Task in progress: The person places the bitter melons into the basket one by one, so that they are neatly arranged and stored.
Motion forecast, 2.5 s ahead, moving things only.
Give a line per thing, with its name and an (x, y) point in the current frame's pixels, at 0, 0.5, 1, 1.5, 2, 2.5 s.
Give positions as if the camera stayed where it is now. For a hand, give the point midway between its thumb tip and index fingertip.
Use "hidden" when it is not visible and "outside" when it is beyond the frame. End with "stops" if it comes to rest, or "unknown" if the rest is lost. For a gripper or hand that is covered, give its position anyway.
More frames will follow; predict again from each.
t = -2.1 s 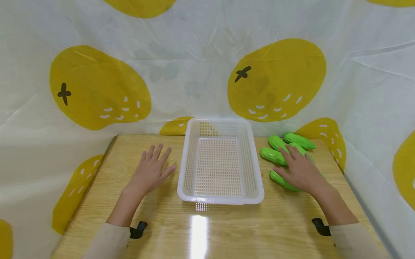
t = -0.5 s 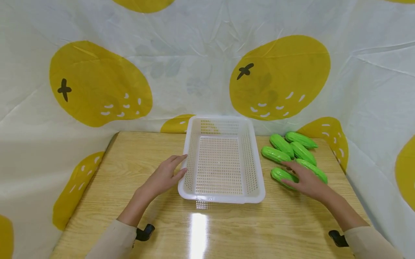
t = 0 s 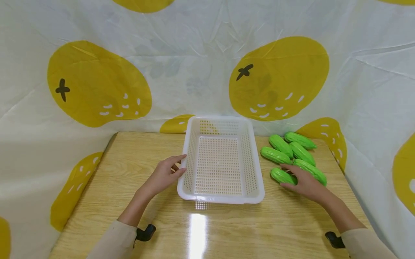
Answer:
green bitter melon: (285, 178) (285, 178) (286, 174) (281, 159) (273, 151) (262, 147)
right hand: (286, 176) (285, 177) (287, 172) (283, 158) (274, 149) (262, 147)

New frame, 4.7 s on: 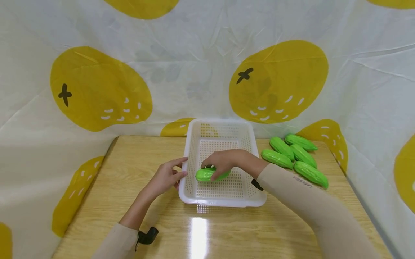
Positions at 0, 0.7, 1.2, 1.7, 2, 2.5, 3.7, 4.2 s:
green bitter melon: (212, 175) (210, 184) (210, 189) stops
right hand: (210, 177) (207, 186) (208, 192) (209, 195) (208, 195) (208, 193) (222, 168) (247, 157)

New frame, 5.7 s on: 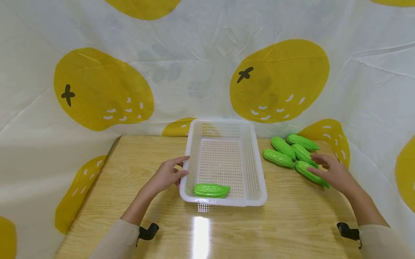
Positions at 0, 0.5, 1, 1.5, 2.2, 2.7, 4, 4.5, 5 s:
green bitter melon: (312, 173) (312, 173) (311, 174) (311, 173) (310, 170) (300, 160) (260, 137) (242, 139) (226, 146)
right hand: (314, 163) (314, 167) (313, 171) (313, 172) (311, 168) (302, 158) (262, 137) (243, 139) (227, 147)

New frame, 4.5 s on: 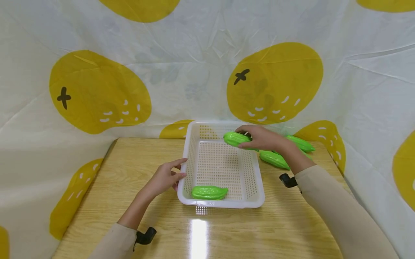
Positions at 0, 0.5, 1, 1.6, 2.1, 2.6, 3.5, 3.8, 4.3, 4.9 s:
green bitter melon: (239, 141) (224, 148) (216, 156) (211, 164) (210, 171) (210, 176) stops
right hand: (241, 140) (225, 149) (216, 158) (211, 165) (209, 172) (209, 177) stops

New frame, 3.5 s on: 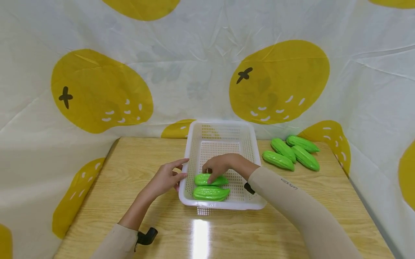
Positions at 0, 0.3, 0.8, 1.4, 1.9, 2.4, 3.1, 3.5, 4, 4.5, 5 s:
right hand: (209, 181) (210, 182) (209, 181) (211, 180) (211, 181) (210, 181) (216, 172) (221, 159) (242, 142) (273, 138) (278, 148)

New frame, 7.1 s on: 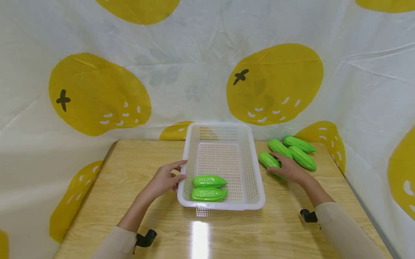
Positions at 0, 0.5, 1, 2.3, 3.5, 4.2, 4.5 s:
green bitter melon: (272, 164) (273, 156) (272, 147) (235, 140) (213, 156) (212, 163) (211, 166)
right hand: (273, 161) (276, 153) (274, 143) (235, 141) (212, 158) (211, 165) (210, 167)

